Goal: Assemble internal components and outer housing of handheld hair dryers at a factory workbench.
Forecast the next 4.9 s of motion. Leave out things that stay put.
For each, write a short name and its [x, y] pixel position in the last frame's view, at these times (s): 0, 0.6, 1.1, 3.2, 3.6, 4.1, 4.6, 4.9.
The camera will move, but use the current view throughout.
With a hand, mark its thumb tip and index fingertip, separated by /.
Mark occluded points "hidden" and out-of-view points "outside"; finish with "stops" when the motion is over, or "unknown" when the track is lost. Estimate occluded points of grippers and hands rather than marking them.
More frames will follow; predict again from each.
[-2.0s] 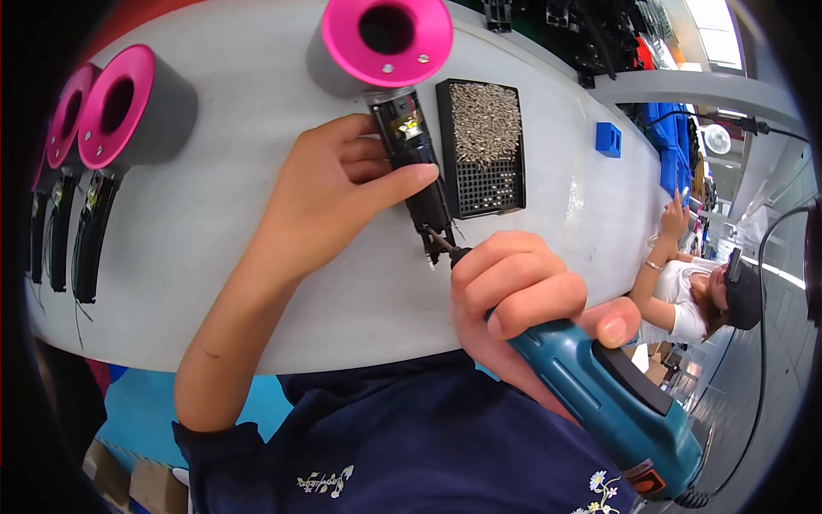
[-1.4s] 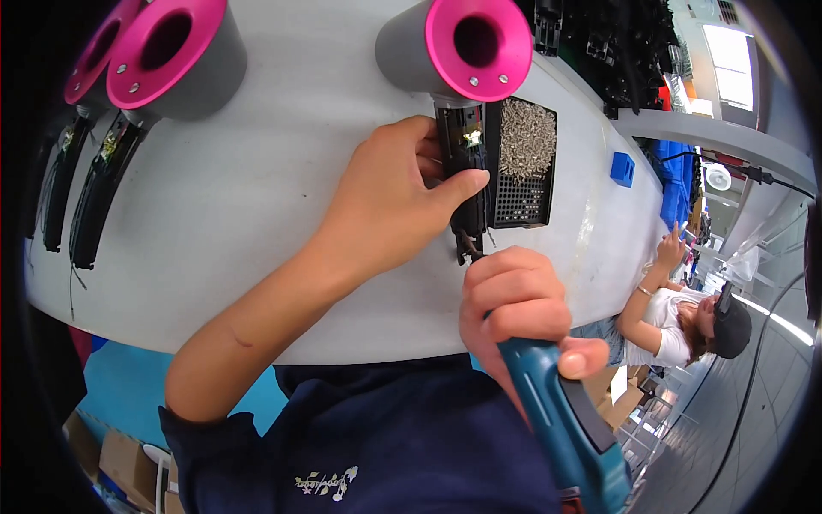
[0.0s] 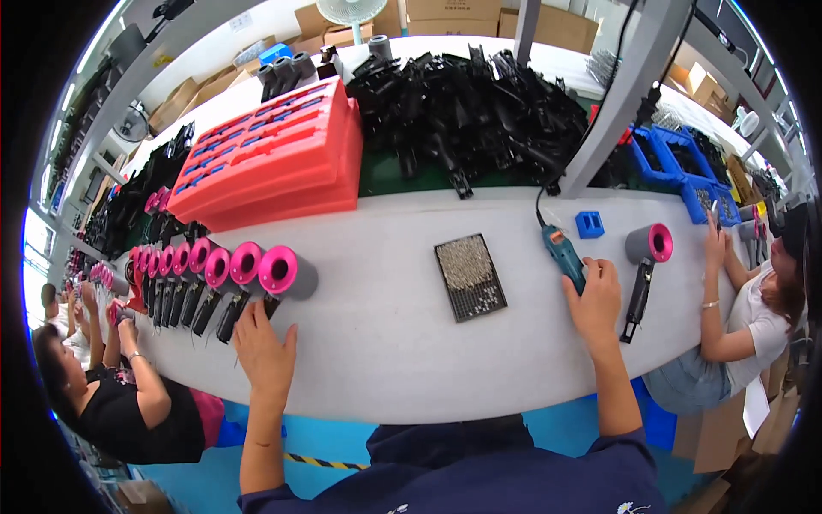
grey and pink hair dryer: [275, 296] [343, 329] [403, 344] [399, 357] [393, 362] [393, 365] [389, 379] [384, 400]
blue cylindrical motor: hidden hidden hidden [464, 360] [457, 359] [459, 364] [453, 374] [453, 383]
left hand: [288, 324]/[260, 296] [357, 348]/[358, 341] [420, 360]/[429, 346] [431, 366]/[422, 350] [426, 363]/[412, 351] [431, 368]/[417, 354] [430, 378]/[413, 366] [428, 389]/[407, 376]
right hand: [566, 278]/[586, 258] [271, 137]/[270, 135] [279, 136]/[283, 134] [444, 363]/[441, 348] [469, 349]/[457, 336] [455, 374]/[453, 349] [451, 387]/[451, 354] [451, 397]/[456, 360]

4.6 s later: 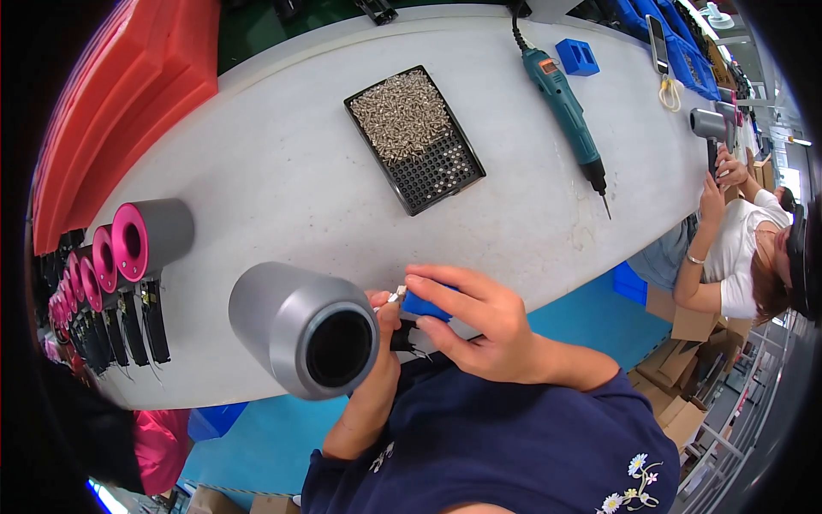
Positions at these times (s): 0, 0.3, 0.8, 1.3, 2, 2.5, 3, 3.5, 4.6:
grey and pink hair dryer: [337, 332] [343, 376] [357, 401] [354, 404] [347, 399] [336, 377] [329, 285] [283, 296] [258, 326]
blue cylindrical motor: [426, 302] [432, 321] [441, 344] [438, 347] [432, 354] [421, 346] [398, 324] [350, 343] [331, 360]
left hand: [391, 306]/[362, 296] [395, 327]/[360, 323] [402, 349]/[368, 356] [401, 353]/[367, 363] [393, 353]/[364, 360] [392, 341]/[355, 338] [310, 313]/[352, 247] [369, 350]/[312, 257] [325, 381]/[346, 279]
right hand: [427, 318]/[415, 276] [434, 336]/[428, 287] [441, 365]/[437, 309] [437, 371]/[432, 313] [429, 378]/[427, 321] [417, 364]/[416, 315] [400, 346]/[406, 306] [406, 353]/[406, 296] [414, 330]/[405, 325]

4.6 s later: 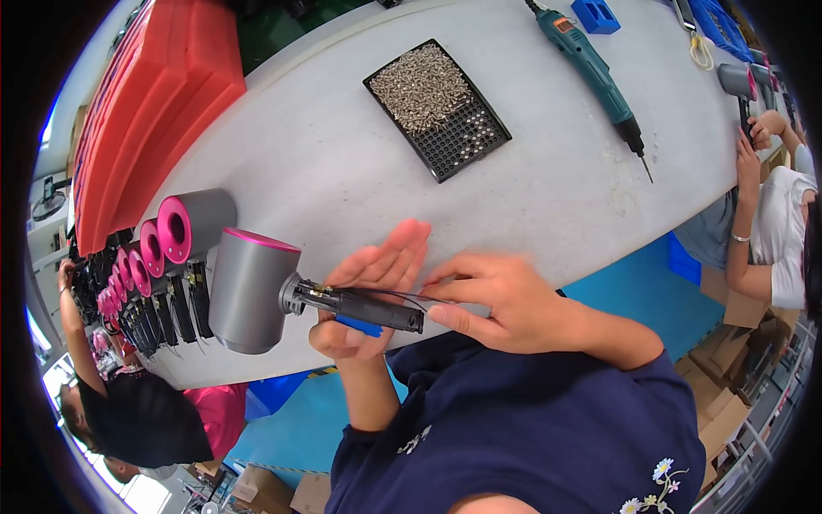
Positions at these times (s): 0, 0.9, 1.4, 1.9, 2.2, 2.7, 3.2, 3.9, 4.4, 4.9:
grey and pink hair dryer: [290, 293] [288, 288] [324, 253] [291, 284] [314, 321] [308, 364] [303, 272] [345, 241] [355, 240] [322, 226]
blue cylindrical motor: [358, 325] [357, 312] [381, 292] [363, 312] [379, 312] [369, 341] [362, 315] hidden hidden hidden
left hand: [355, 347]/[371, 247] [350, 329]/[362, 231] [385, 303]/[393, 216] [367, 307]/[355, 221] [392, 308]/[358, 284] [388, 331]/[348, 330] [352, 296]/[340, 281] [349, 267]/[345, 283] [355, 276]/[352, 289] [347, 255]/[341, 248]
right hand: [445, 299]/[437, 293] [412, 295]/[419, 284] [429, 269]/[440, 265] [422, 279]/[437, 272] [450, 292]/[459, 289] [432, 307]/[450, 319] [456, 317]/[471, 309] [423, 332]/[436, 306] [417, 322]/[424, 317] [426, 285]/[422, 292]

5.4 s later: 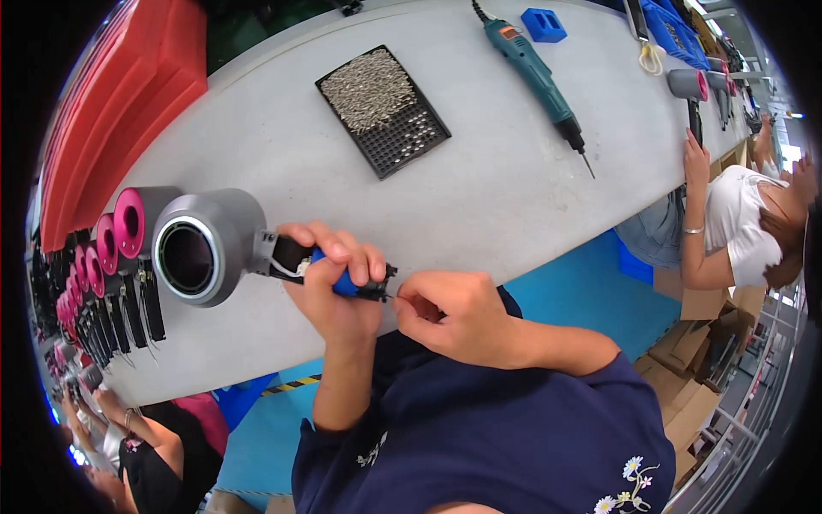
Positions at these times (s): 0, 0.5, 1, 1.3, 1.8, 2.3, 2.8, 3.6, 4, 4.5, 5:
grey and pink hair dryer: [259, 252] [265, 267] [248, 271] [255, 234] [266, 230] [259, 224] [260, 223] [270, 205] [258, 178] [278, 129] [279, 128]
blue cylindrical motor: [337, 275] [340, 274] [321, 280] [309, 283] [319, 264] [316, 257] [309, 262] hidden hidden hidden hidden
black plastic handle cover: hidden hidden hidden hidden outside outside [333, 259] [323, 243] [324, 245] [332, 195] [320, 187]
left hand: [335, 255]/[302, 234] [345, 258]/[311, 243] [312, 259]/[287, 251] [293, 252]/[284, 235] [315, 244]/[301, 231] [316, 240]/[300, 218] [239, 249]/[292, 191] [298, 205]/[309, 203] [280, 214]/[280, 168] [316, 165]/[312, 135] [312, 156]/[309, 133]
right hand: [403, 304]/[411, 303] [404, 304]/[417, 307] [398, 295]/[409, 297] [370, 312]/[376, 321] [333, 11]/outside outside [373, 289]/[360, 228] [356, 277]/[346, 219] [351, 245]/[324, 260] [349, 221]/[337, 244] [522, 99]/[546, 69]

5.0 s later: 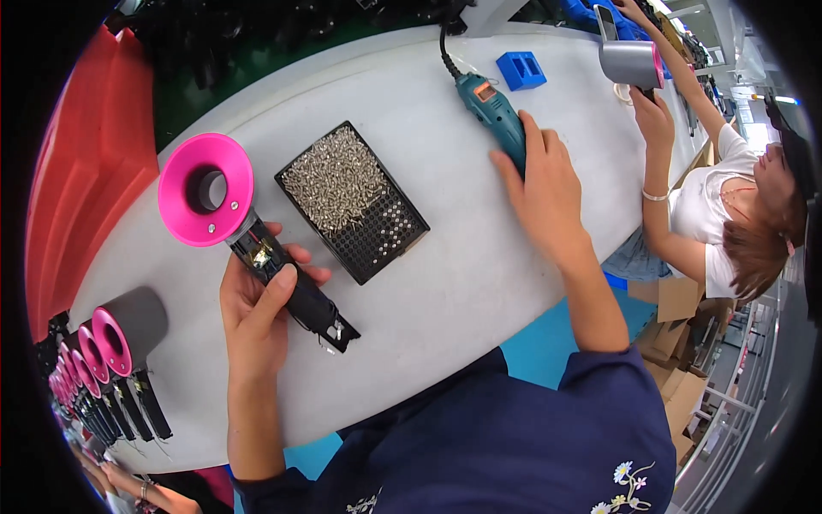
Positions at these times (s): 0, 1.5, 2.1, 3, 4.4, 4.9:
teal electric screwdriver: [511, 136] [516, 184] [541, 254] [303, 341] [562, 256] [312, 432]
grey and pink hair dryer: [244, 233] [255, 258] [279, 251] [287, 249] [270, 244] [293, 231]
black plastic handle cover: [302, 299] [310, 314] [328, 308] [326, 314] [325, 310] [336, 317]
left hand: [288, 269]/[278, 229] [309, 292]/[285, 250] [329, 282]/[309, 247] [330, 280]/[314, 255] [325, 286]/[292, 262] [340, 275]/[327, 250]
right hand: [503, 160]/[528, 122] [628, 248]/[500, 91] [720, 360]/[602, 31] [514, 428]/[224, 154] [632, 318]/[545, 156] outside/[130, 455]

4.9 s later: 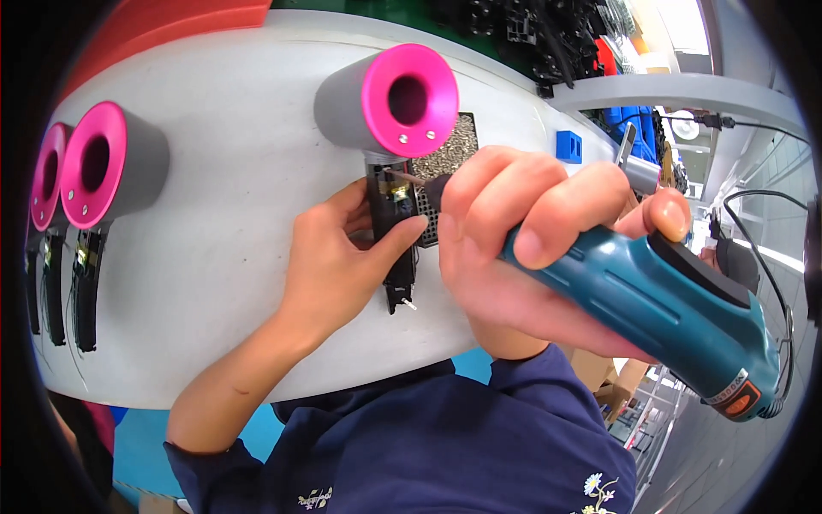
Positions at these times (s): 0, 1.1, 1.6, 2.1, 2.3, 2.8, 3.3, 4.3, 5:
teal electric screwdriver: [604, 283] [606, 248] [594, 251] [596, 262] [612, 287] [580, 305] [552, 324] [572, 285] [513, 387]
grey and pink hair dryer: [387, 162] [346, 146] [332, 143] [334, 139] [327, 139] [341, 134] [342, 141] [344, 134] [361, 132]
black plastic handle cover: [399, 257] [376, 238] [371, 241] [375, 236] [375, 237] [381, 233] [380, 234] [381, 236] [391, 235]
left hand: [419, 221]/[402, 196] [390, 211]/[363, 177] [381, 208]/[352, 172] [379, 201]/[355, 168] [377, 207]/[357, 174] [387, 209]/[362, 178] [391, 205]/[371, 174] [392, 206]/[367, 171] [404, 206]/[384, 171]
right hand: [654, 369]/[706, 213] [635, 297]/[631, 202] [624, 301]/[623, 202] [624, 319]/[626, 212] [643, 333]/[658, 245] [529, 326]/[601, 271] [580, 357]/[583, 280] [589, 340]/[585, 229] [515, 397]/[594, 373]

